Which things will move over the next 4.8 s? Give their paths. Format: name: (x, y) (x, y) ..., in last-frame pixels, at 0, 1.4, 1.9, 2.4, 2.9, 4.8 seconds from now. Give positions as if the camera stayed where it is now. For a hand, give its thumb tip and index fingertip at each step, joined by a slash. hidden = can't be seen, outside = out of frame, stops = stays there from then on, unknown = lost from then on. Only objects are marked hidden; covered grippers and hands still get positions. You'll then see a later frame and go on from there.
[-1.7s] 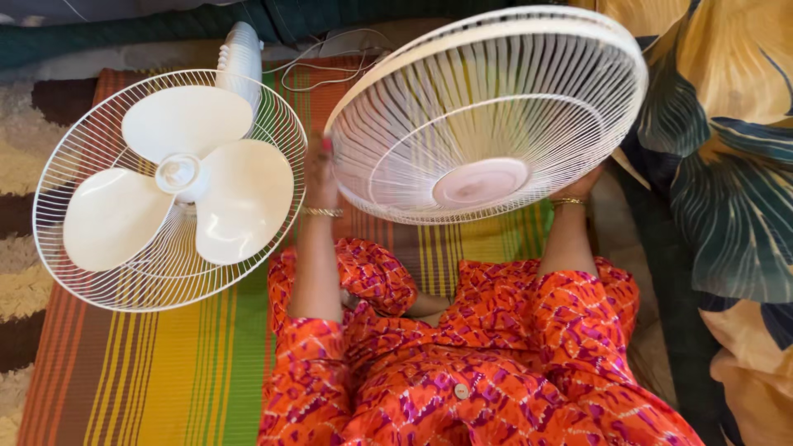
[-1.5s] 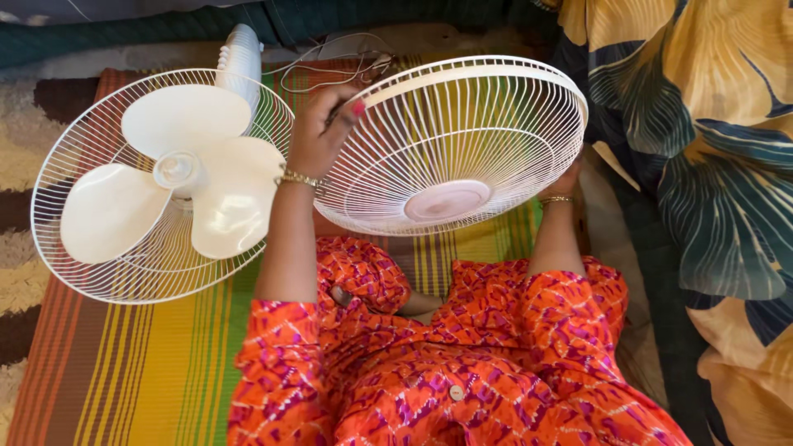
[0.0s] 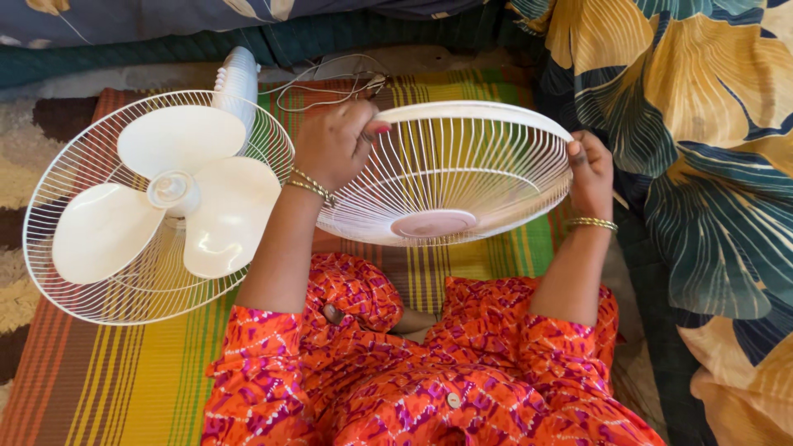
white wire front fan grille: (440, 180) (452, 206) (460, 199) (463, 198) (472, 187) (472, 177)
white plastic fan rim ring: (440, 161) (450, 185) (459, 178) (461, 174) (471, 163) (470, 161)
left hand: (374, 130)/(372, 119) (444, 165)/(424, 164) (403, 166)/(403, 142) (403, 160)/(399, 147) (385, 150)/(364, 143) (334, 196)/(336, 186)
right hand: (573, 142)/(562, 147) (544, 148)/(549, 147) (561, 143)/(569, 152) (577, 150)/(584, 157) (611, 138)/(612, 150) (630, 118)/(620, 111)

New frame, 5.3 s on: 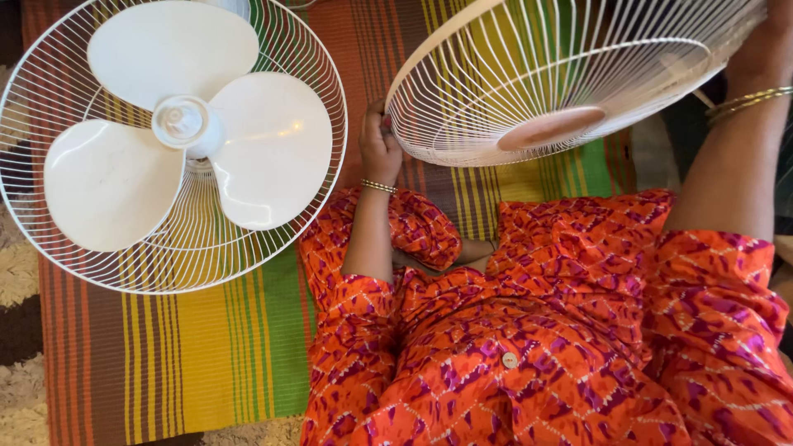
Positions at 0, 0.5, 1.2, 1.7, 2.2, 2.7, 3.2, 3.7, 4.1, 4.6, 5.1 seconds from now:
white wire front fan grille: (560, 77) (564, 75) (562, 83) (547, 80) (521, 54) (504, 50) (500, 51) (501, 55) (493, 52) (491, 95) (496, 105)
white plastic fan rim ring: (564, 56) (567, 57) (567, 64) (544, 53) (520, 35) (502, 31) (497, 34) (497, 38) (486, 35) (486, 75) (487, 91)
left hand: (384, 130)/(387, 103) (387, 125)/(390, 105) (397, 83)/(408, 66) outside outside outside outside outside outside (477, 29)/(430, 76) (486, 82)/(445, 105)
right hand: outside outside (766, 4)/(767, 8) outside (700, 34)/(677, 34) (658, 42)/(642, 37) (649, 36)/(645, 25) (636, 40)/(632, 29) (633, 41)/(630, 29) (630, 48)/(622, 36) (629, 36)/(629, 18)

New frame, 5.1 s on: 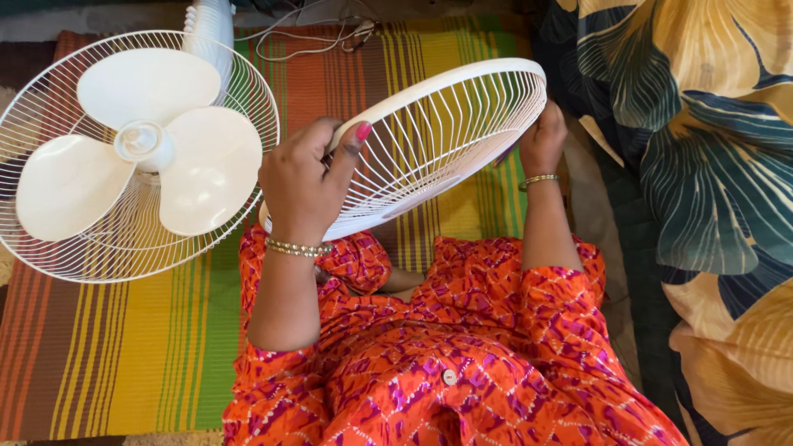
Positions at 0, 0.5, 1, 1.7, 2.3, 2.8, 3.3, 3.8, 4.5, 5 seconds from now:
white wire front fan grille: (411, 154) (427, 157) (421, 145) (419, 144) (419, 128) (413, 137) (421, 157) (421, 163) (410, 169) (410, 169)
white plastic fan rim ring: (404, 141) (418, 145) (413, 134) (409, 133) (404, 123) (404, 127) (419, 150) (422, 152) (419, 100) (431, 145)
left hand: (365, 130)/(343, 146) (343, 123)/(325, 144) (308, 98)/(303, 119) (486, 42)/(437, 48) (454, 19)/(421, 24) (459, 27)/(426, 39) (425, 203)/(384, 190) (398, 232)/(372, 234) (384, 202)/(383, 192) (420, 67)/(416, 48)
right hand: (537, 112)/(535, 97) (564, 98)/(557, 98) (565, 107)/(547, 110) (572, 109)/(548, 118) (527, 153)/(518, 142) (506, 172)/(500, 158) (538, 139)/(528, 127) (519, 160)/(531, 139) (544, 110)/(549, 92) (569, 104)/(572, 89)

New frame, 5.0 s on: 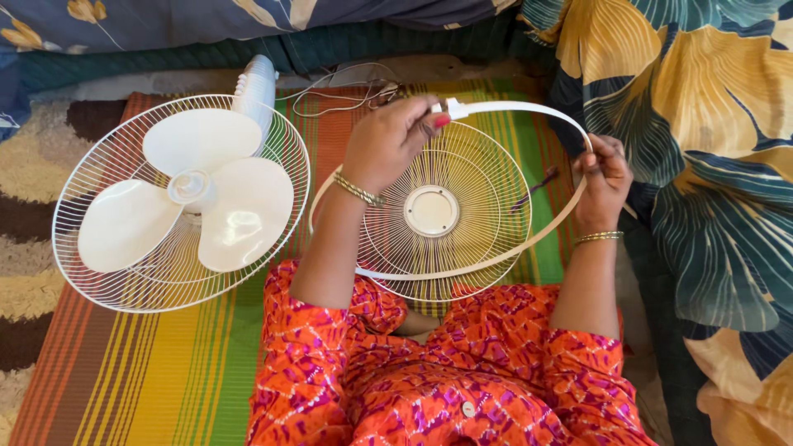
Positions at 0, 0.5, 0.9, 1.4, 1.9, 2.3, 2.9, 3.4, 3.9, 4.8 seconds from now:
white plastic fan rim ring: (451, 191) (467, 221) (467, 230) (470, 235) (474, 236) (471, 238) (469, 235) (464, 237) (451, 243) (447, 246)
left hand: (439, 124)/(437, 108) (478, 211)/(466, 191) (484, 242)/(469, 212) (485, 239)/(473, 221) (494, 240)/(478, 219) (497, 249)/(484, 230) (496, 237)/(479, 223) (491, 244)/(479, 228) (484, 239)/(475, 222) (484, 253)/(468, 234)
right hand: (582, 153)/(583, 140) (497, 194)/(501, 183) (499, 214)/(506, 207) (505, 221)/(505, 211) (505, 226)/(511, 218) (510, 241)/(518, 229) (510, 228)/(514, 217) (511, 236)/(512, 224) (503, 231)/(511, 221) (501, 241)/(503, 230)

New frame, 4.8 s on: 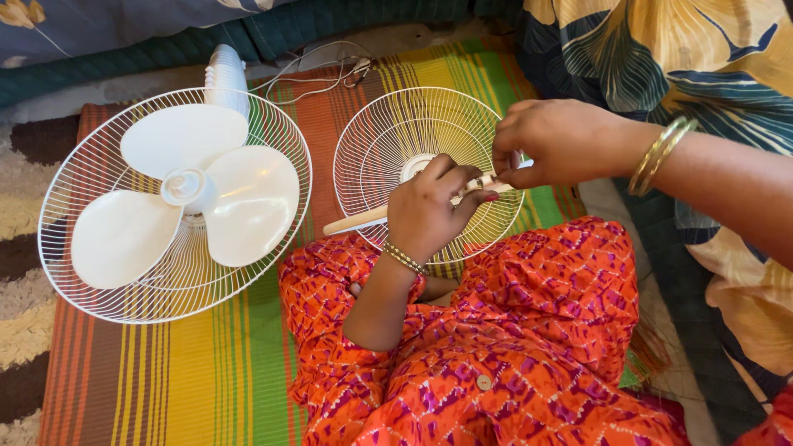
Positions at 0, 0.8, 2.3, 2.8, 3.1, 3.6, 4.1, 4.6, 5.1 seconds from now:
white plastic fan rim ring: (456, 196) (460, 195) (464, 199) (463, 142) (438, 123) (441, 185) stops
left hand: (494, 196)/(475, 180) (492, 195)/(475, 180) (497, 206)/(476, 189) (385, 101)/(371, 86) (307, 76)/(310, 88) (340, 180)/(329, 164) (336, 181)/(326, 165) (335, 184)/(326, 169) (331, 188)/(326, 171)
right hand: (509, 182)/(509, 172) (503, 187)/(506, 172) (508, 196)/(503, 182) (566, 132)/(576, 87) (566, 128)/(567, 122) (538, 144)/(532, 139) (534, 148)/(531, 144) (531, 152)/(527, 149) (529, 151)/(525, 147)

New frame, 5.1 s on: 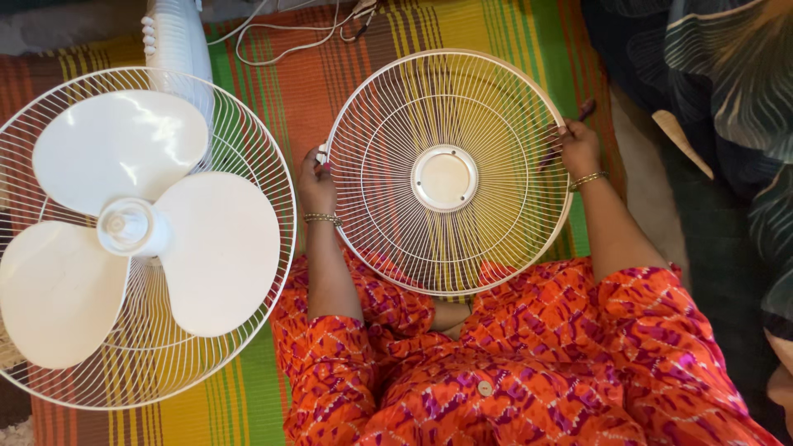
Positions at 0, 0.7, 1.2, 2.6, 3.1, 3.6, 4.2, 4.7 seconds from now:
white wire front fan grille: (446, 175) (452, 184) (453, 174) (450, 152) (444, 139) (442, 136) (438, 133) (434, 156)
white plastic fan rim ring: (449, 172) (453, 163) (455, 149) (453, 126) (450, 115) (451, 119) (451, 123) (437, 141)
left hand: (323, 171)/(317, 149) (334, 190)/(322, 173) (339, 188)/(335, 176) (362, 191)/(336, 168) (342, 172)/(341, 174) (336, 153)/(332, 149) (336, 137)/(335, 141) (317, 142)/(316, 141)
right hand: (560, 129)/(556, 121) (568, 129)/(564, 120) (574, 129)/(571, 119) (569, 131)/(561, 133) (571, 134)/(559, 138) (564, 140)/(556, 136) (559, 139)/(549, 142) (539, 169)/(543, 176)

